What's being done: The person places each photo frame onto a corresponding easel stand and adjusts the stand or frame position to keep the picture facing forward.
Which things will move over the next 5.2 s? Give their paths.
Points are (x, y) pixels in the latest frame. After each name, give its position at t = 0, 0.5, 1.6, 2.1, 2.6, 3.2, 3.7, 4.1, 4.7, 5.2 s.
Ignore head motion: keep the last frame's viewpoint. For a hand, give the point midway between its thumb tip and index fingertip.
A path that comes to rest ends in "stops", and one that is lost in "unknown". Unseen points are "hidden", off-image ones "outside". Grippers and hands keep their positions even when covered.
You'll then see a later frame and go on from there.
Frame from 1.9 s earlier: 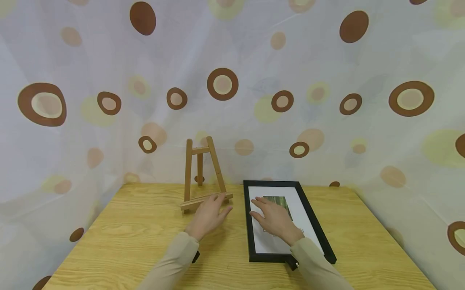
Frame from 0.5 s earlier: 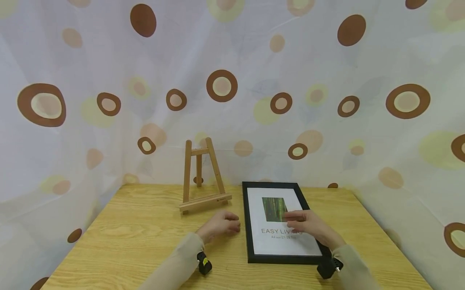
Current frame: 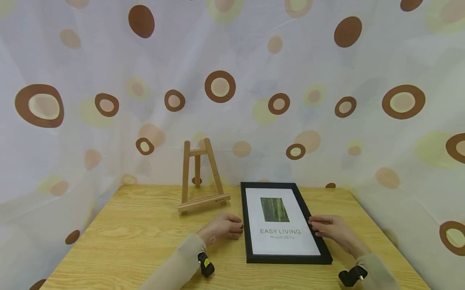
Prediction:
black photo frame: (280, 218) (280, 218) (279, 216) (278, 216) (276, 213) (273, 202) (267, 194) (263, 191) (255, 182) (247, 178)
left hand: (247, 220) (247, 221) (247, 224) (249, 226) (246, 223) (241, 220) (237, 215) (235, 219) (226, 211) (218, 207)
right hand: (313, 217) (319, 221) (319, 223) (319, 227) (317, 227) (313, 219) (308, 212) (303, 214) (294, 209) (284, 206)

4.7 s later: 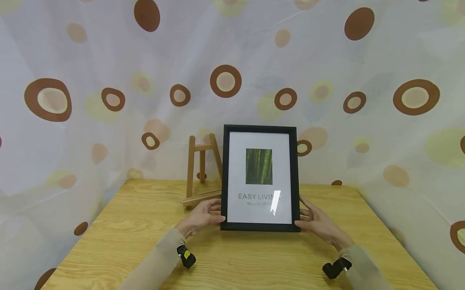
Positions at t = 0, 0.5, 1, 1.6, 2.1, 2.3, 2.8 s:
black photo frame: (260, 178) (252, 174) (245, 170) (234, 164) (226, 160) stops
left hand: (230, 207) (222, 203) (217, 202) (209, 199) (201, 195) stops
right hand: (299, 206) (289, 203) (283, 198) (274, 194) (266, 189) (264, 187) (263, 186)

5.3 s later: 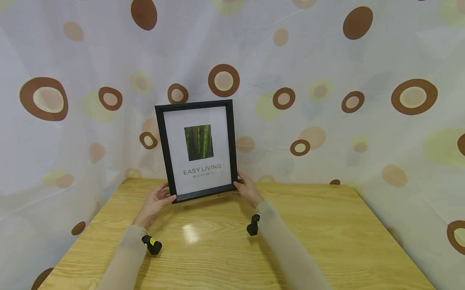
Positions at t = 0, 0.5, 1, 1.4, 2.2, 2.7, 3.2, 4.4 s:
black photo frame: (200, 153) (200, 153) (201, 153) (205, 154) (217, 155) (228, 156) (237, 157) (244, 158)
wooden easel stand: (203, 173) (204, 173) (204, 173) (208, 174) (219, 175) (228, 176) (237, 177) (243, 179)
left hand: (183, 187) (184, 192) (185, 191) (187, 191) (198, 192) (206, 192) (214, 191) (220, 193)
right hand: (239, 175) (238, 180) (238, 181) (241, 184) (252, 188) (260, 190) (269, 192) (276, 193)

